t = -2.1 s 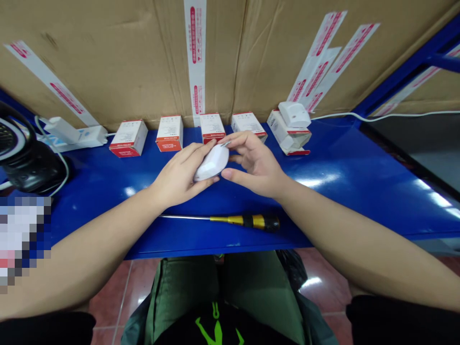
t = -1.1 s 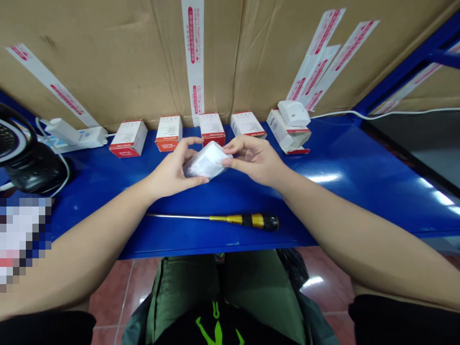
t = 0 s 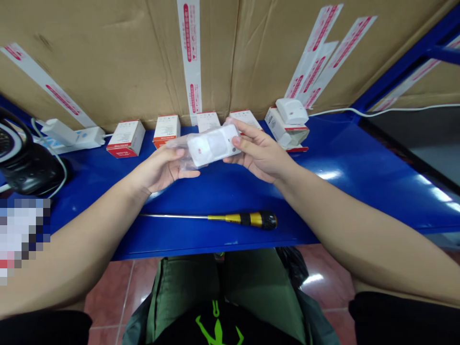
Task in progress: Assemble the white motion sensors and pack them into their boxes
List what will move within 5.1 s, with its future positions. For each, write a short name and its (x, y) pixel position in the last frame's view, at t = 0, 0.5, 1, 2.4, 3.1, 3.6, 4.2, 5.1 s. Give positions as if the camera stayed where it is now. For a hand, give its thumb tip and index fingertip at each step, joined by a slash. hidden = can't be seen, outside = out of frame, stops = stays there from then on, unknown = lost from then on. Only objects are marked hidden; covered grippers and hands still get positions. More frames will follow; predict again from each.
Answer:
white motion sensor in clear plastic bag: (212, 147) (203, 151) (205, 146) (208, 148) (204, 156) (196, 148) (142, 113) (196, 151)
red and white sensor box: (245, 121) (245, 121) (245, 121) (245, 121) (245, 121) (248, 131) (196, 177) (191, 188)
left hand: (190, 153)/(200, 143) (200, 156)/(200, 143) (198, 155)/(197, 143) (210, 162)/(206, 152) (202, 154)/(189, 147) (191, 149)/(188, 137) (142, 113)/(158, 115) (203, 157)/(201, 142)
right hand: (227, 143)/(222, 124) (222, 149)/(232, 148) (222, 159)/(230, 146) (212, 177)/(218, 176) (235, 148)/(245, 139) (261, 135)/(260, 130) (218, 162)/(221, 163) (212, 202)/(200, 167)

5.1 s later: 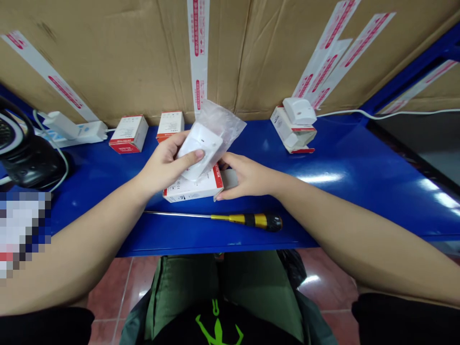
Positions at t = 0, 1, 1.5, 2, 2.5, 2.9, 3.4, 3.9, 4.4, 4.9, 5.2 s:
white motion sensor in clear plastic bag: (201, 149) (235, 160) (233, 153) (228, 149) hidden hidden hidden hidden hidden hidden hidden
red and white sensor box: (195, 186) (196, 179) (200, 167) (205, 163) (202, 162) (204, 161) (208, 162) (208, 165) (276, 122) (254, 140) (254, 137)
left hand: (210, 155)/(207, 139) (214, 196)/(214, 143) (203, 184)/(203, 151) (209, 179)/(209, 140) (207, 179)/(211, 138) (209, 177)/(209, 141) (208, 179)/(212, 139) (211, 184)/(209, 140) (182, 147)/(178, 127) (177, 156)/(177, 137) (178, 156)/(178, 137)
right hand: (216, 201)/(204, 165) (241, 176)/(235, 153) (226, 168)/(235, 146) (227, 167)/(218, 165) (221, 175)/(232, 139) (224, 175)/(219, 155) (224, 169)/(222, 150) (218, 191)/(215, 165) (269, 120)/(280, 111) (244, 164)/(253, 147) (263, 150)/(256, 140)

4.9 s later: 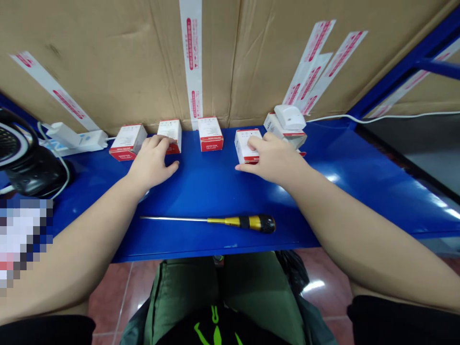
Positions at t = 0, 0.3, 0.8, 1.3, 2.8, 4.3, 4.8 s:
red and white sensor box: (249, 146) (249, 143) (246, 132) (247, 131) stops
red and white sensor box with loose flap: (284, 132) (284, 132) (284, 132) (284, 132) (290, 133) (186, 176) (186, 178)
white sensor front cover: (290, 117) (290, 117) (290, 117) (290, 117) (299, 113) (247, 168) (248, 168)
closed red and white sensor box: (128, 142) (128, 142) (128, 142) (128, 142) (144, 136) (139, 139) (139, 139)
left hand: (175, 162)/(175, 144) (176, 162)/(176, 145) (175, 163)/(176, 143) (178, 164)/(181, 142) (154, 152)/(147, 137) (174, 187)/(185, 165) (188, 192)/(196, 161)
right hand: (239, 168)/(247, 152) (257, 155)/(250, 145) (253, 143)/(251, 137) (251, 142)/(246, 139) (283, 131)/(292, 108) (259, 177)/(257, 162) unknown

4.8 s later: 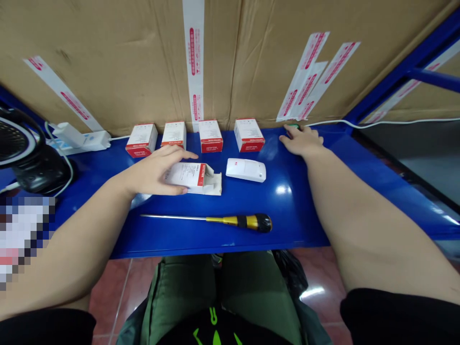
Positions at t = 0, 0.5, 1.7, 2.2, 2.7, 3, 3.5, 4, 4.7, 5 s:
red and white sensor box with loose flap: (185, 177) (177, 177) (173, 177) (140, 173) (132, 172) stops
white sensor front cover: (246, 170) (246, 170) (246, 170) (246, 170) (243, 168) (245, 167) (215, 182) (215, 180) (251, 170) (241, 174)
white sensor back plate: hidden hidden hidden hidden hidden hidden (215, 192) (214, 191) (210, 185) (210, 184)
red circuit board with battery: hidden hidden (233, 185) (206, 188) (216, 183) (205, 171) (200, 162) (200, 162) (197, 167) (202, 165)
left hand: (187, 191)/(196, 161) (203, 182)/(202, 186) (186, 191)/(193, 163) (171, 185)/(169, 164) (209, 193)/(219, 183) (199, 179)/(208, 174) (207, 195)/(216, 170) (206, 196)/(216, 172) (189, 166)/(196, 163) (201, 197)/(208, 175)

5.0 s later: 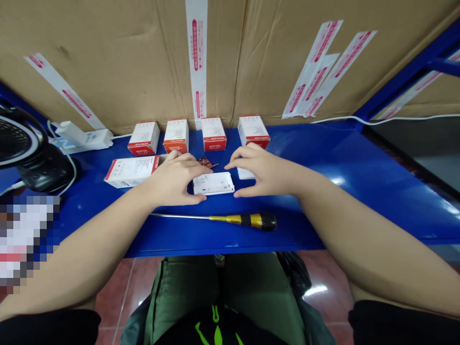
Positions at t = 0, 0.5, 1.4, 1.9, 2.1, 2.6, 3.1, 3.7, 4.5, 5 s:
white sensor back plate: (213, 183) (211, 171) (220, 185) (220, 186) (219, 186) (220, 187) (220, 185) (221, 190) (218, 193) (215, 194)
red circuit board with battery: (204, 164) (204, 164) (204, 164) (200, 166) (198, 167) (201, 167) (203, 168) (216, 182) stops
left hand: (204, 196)/(211, 173) (197, 178)/(213, 163) (212, 199)/(217, 176) (198, 173)/(195, 156) (193, 175)/(195, 159) (195, 173)/(196, 165) (201, 176)/(204, 163) (212, 190)/(215, 179) (208, 196)/(217, 175) (206, 190)/(213, 172)
right hand: (234, 193)/(225, 174) (228, 181)/(218, 168) (231, 195)/(229, 179) (232, 201)/(227, 183) (234, 198)/(226, 183) (237, 200)/(223, 178) (237, 196)/(223, 168) (231, 194)/(219, 167) (224, 196)/(222, 191) (221, 186)/(216, 189)

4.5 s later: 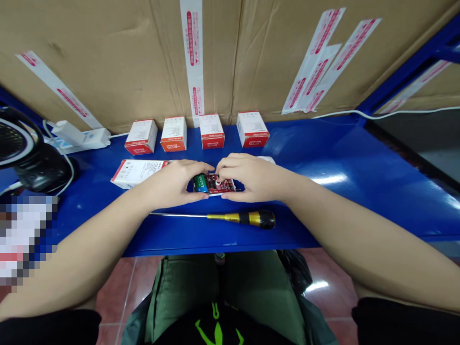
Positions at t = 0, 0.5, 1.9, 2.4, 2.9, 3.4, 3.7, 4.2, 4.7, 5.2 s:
red and white sensor box with loose flap: (137, 173) (137, 173) (137, 173) (137, 173) (137, 173) (137, 173) (137, 173) (137, 173) (137, 173) (154, 171)
left hand: (205, 194)/(214, 173) (203, 189)/(210, 171) (200, 191)/(204, 188) (201, 190)/(207, 187) (199, 189)/(204, 188) (199, 188)/(205, 190) (199, 188)/(205, 189) (199, 186)/(204, 193) (190, 180)/(193, 175) (164, 185)/(175, 167)
right hand: (222, 194)/(220, 189) (219, 184)/(213, 187) (218, 185)/(214, 186) (218, 185)/(214, 186) (217, 185)/(213, 188) (217, 185)/(214, 187) (216, 185)/(213, 187) (217, 185)/(213, 187) (216, 188)/(211, 184) (219, 191)/(211, 180)

